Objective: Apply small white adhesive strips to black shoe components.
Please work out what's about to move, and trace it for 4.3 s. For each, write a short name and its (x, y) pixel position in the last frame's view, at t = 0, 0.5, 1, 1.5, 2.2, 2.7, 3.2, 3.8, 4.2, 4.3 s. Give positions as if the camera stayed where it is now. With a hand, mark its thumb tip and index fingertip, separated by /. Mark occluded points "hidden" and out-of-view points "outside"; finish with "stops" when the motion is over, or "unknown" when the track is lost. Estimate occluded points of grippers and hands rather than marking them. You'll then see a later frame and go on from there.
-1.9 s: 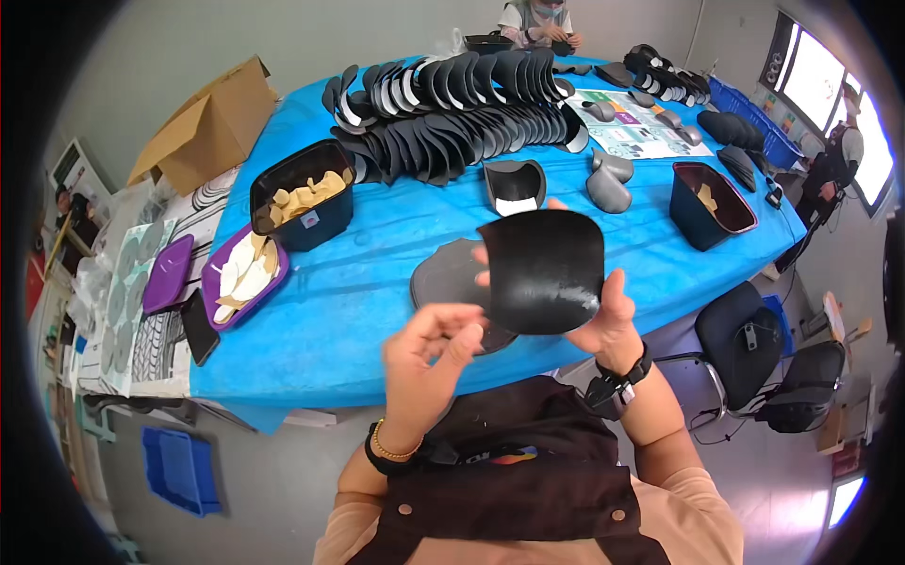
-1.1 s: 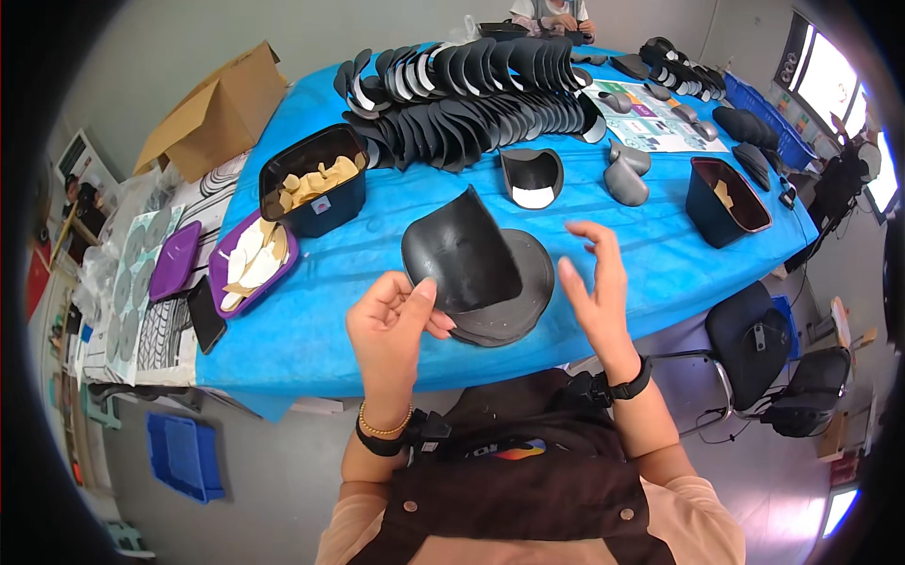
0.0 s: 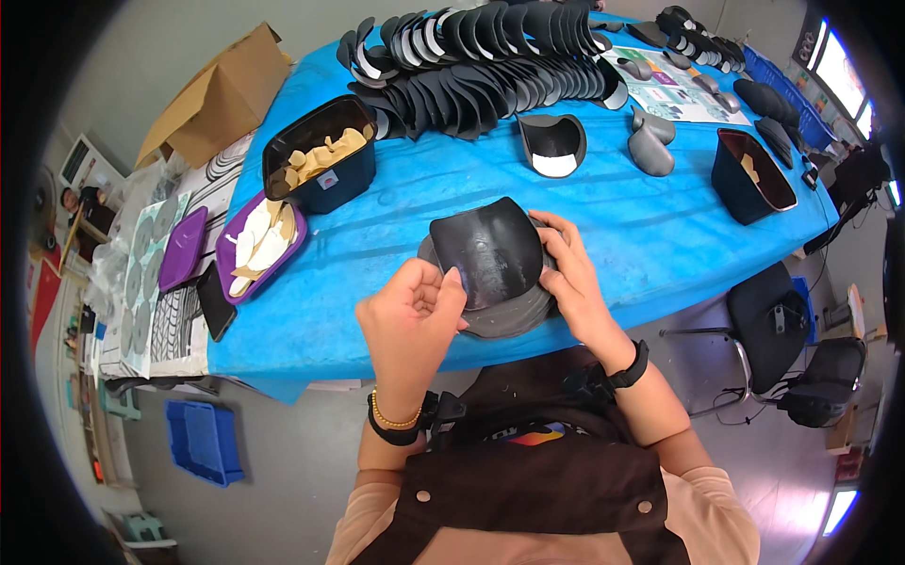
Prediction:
glossy black curved shoe component: (488, 254) (492, 264) (489, 265) (491, 268) (504, 265) stops
left hand: (450, 268)/(445, 292) (461, 275)/(450, 296) (455, 274)/(447, 299) (456, 271)/(449, 297) (471, 261)/(454, 285) (473, 261)/(455, 285) stops
right hand: (538, 268)/(526, 233) (542, 262)/(528, 235) (543, 264)/(527, 238) (550, 251)/(530, 226) (555, 248)/(535, 215) unknown

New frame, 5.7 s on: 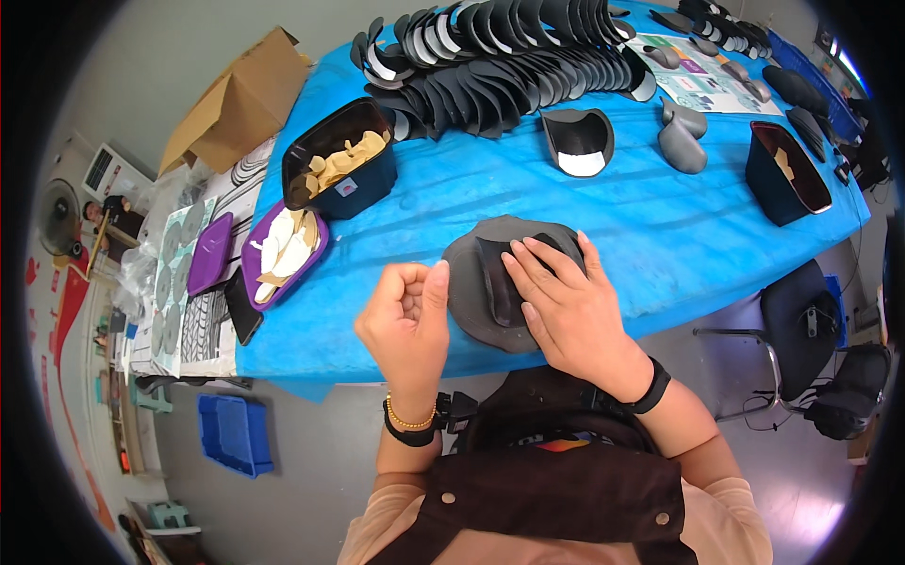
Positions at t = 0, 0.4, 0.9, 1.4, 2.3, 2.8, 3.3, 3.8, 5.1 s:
glossy black curved shoe component: (515, 280) (516, 279) (518, 278) (518, 279) (515, 281) (512, 275) (517, 265) (529, 265) (513, 281)
gray oval foam pad: (477, 282) (477, 282) (477, 282) (477, 282) (475, 293) (476, 279) (478, 284) (479, 289) (506, 275)
left hand: (421, 258)/(436, 291) (428, 271)/(427, 304) (459, 291)/(448, 267) (469, 285)/(458, 255) (464, 257)/(454, 231) (475, 275)/(468, 270) (460, 272)/(464, 273) (460, 273)/(467, 275) (477, 276)/(463, 274)

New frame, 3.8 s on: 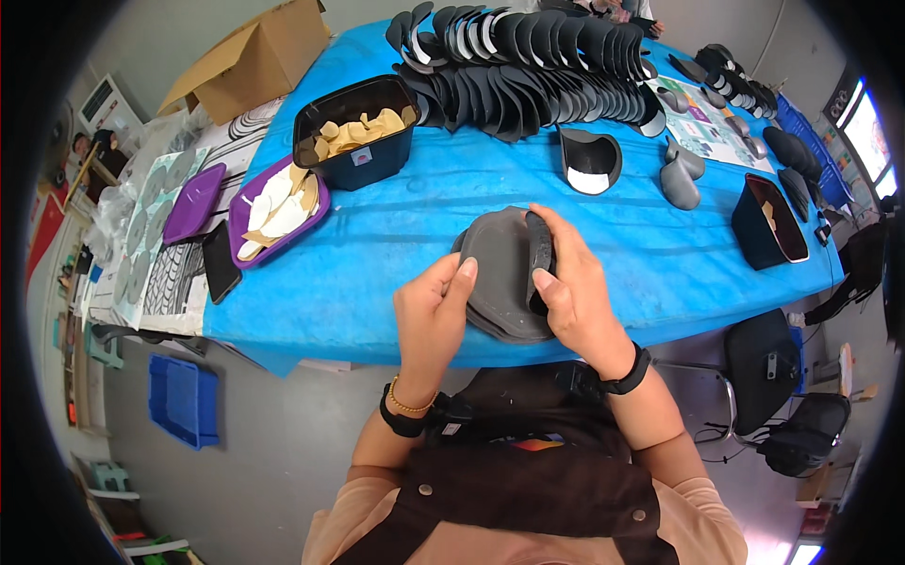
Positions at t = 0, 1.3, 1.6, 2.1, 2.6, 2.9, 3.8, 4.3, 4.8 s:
glossy black curved shoe component: (540, 261) (519, 275) (556, 284) (532, 312) (513, 347) (535, 325) (517, 358) (554, 286) (570, 300)
gray oval foam pad: (505, 271) (530, 263) (592, 247) (551, 284) (526, 321) (541, 304) (531, 334) (576, 267) (567, 289)
left hand: (469, 260)/(472, 264) (487, 264)/(472, 260) (515, 298)/(480, 289) (486, 368)/(503, 260) (455, 404)/(547, 264) (528, 340)/(527, 276) (517, 316)/(510, 296) (530, 319)/(520, 268) (460, 268)/(496, 280)
right hand: (533, 270)/(538, 204) (547, 307)/(562, 272) (569, 309)/(556, 263) (554, 319)/(548, 281) (529, 340)/(528, 332) (544, 328)/(552, 318) (545, 328)/(542, 303) (590, 277)/(599, 240) (584, 284)/(571, 278)

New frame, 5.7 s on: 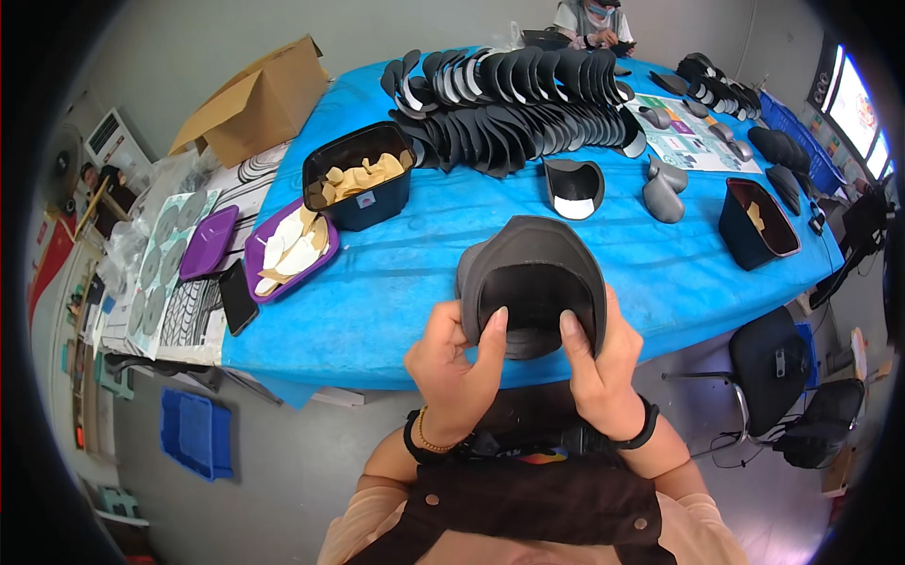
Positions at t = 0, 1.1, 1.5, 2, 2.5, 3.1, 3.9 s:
glossy black curved shoe component: (534, 301) (501, 335) (561, 364) hidden hidden hidden hidden
gray oval foam pad: (533, 282) (492, 309) (553, 350) hidden hidden hidden hidden
left hand: (501, 315)/(482, 315) (485, 364)/(517, 253) (519, 329)/(533, 247) (652, 352)/(612, 260) (650, 361)/(616, 263) (643, 362)/(603, 261) (617, 362)/(573, 257)
right hand: (562, 312)/(569, 269) (527, 307)/(557, 262) (490, 470)/(434, 388) (440, 395)/(414, 301) (492, 403)/(486, 314) (478, 365)/(469, 305) (499, 349)/(512, 325)

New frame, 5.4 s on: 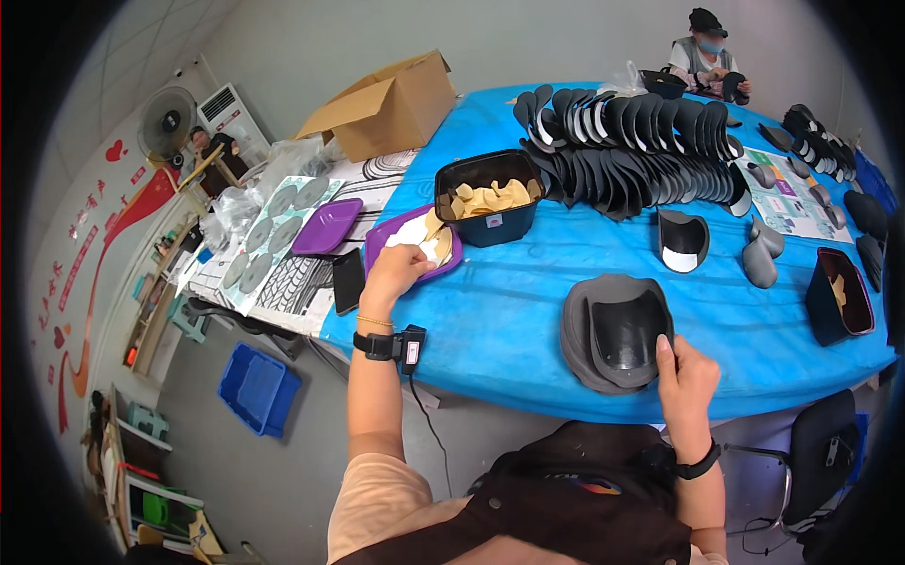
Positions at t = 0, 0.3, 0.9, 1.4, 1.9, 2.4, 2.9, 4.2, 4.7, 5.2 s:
small white adhesive strip: hidden hidden hidden (418, 235) (548, 347) (618, 402) (614, 409) (605, 426) (602, 439) (600, 431)
tan backing paper: hidden hidden hidden hidden (548, 347) (618, 402) (614, 409) (601, 436) (609, 451) (602, 459)
left hand: (428, 261)/(419, 257) (439, 261)/(422, 261) (430, 261)/(425, 262) (431, 261)/(426, 261) (500, 324)/(510, 332) (599, 391)/(599, 389) (604, 404)/(587, 412) (610, 441)/(580, 432) (600, 452)/(582, 433) (595, 448)/(601, 438)
right hand: (662, 336)/(673, 368) (653, 333)/(667, 362) (693, 371)/(686, 396) (680, 386)/(677, 409) (646, 397)/(640, 400) (617, 402)/(615, 410) (616, 407)/(614, 415) (622, 416)/(628, 403) (610, 436)/(616, 436) (610, 441)/(610, 442)

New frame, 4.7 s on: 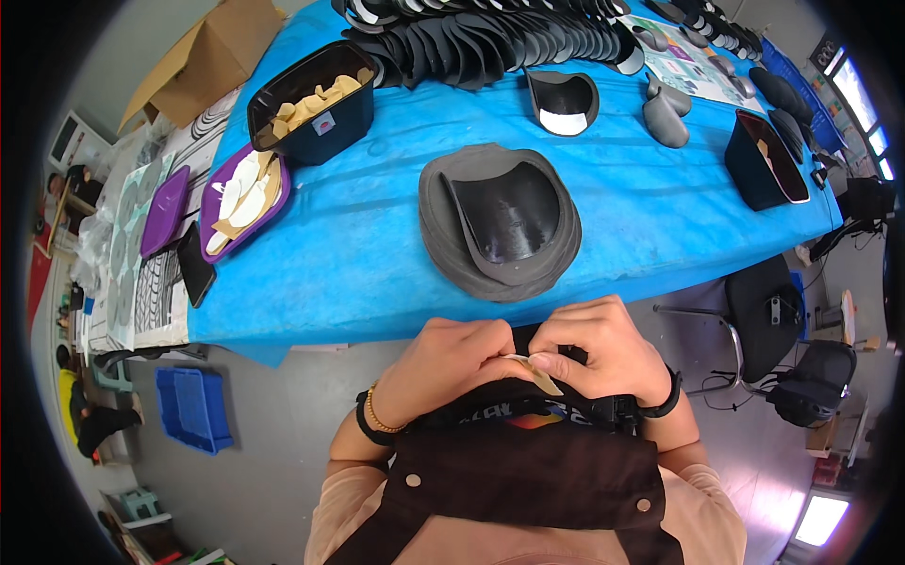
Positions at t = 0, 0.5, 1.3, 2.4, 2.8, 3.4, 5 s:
small white adhesive strip: (525, 363) (519, 352) (635, 298) (563, 275) (538, 275) (529, 255) (520, 260)
left hand: (527, 377)/(497, 361) (519, 375)/(523, 362) (254, 99)/(246, 97) (536, 332)/(554, 324) (490, 283)/(478, 277) (496, 264)/(486, 265) (494, 264)/(487, 265)
right hand: (533, 359)/(541, 356) (534, 361)/(536, 361) (659, 278)/(650, 297) (598, 258)/(583, 281) (583, 260)/(573, 264) (563, 244)/(569, 249) (542, 253)/(553, 252)

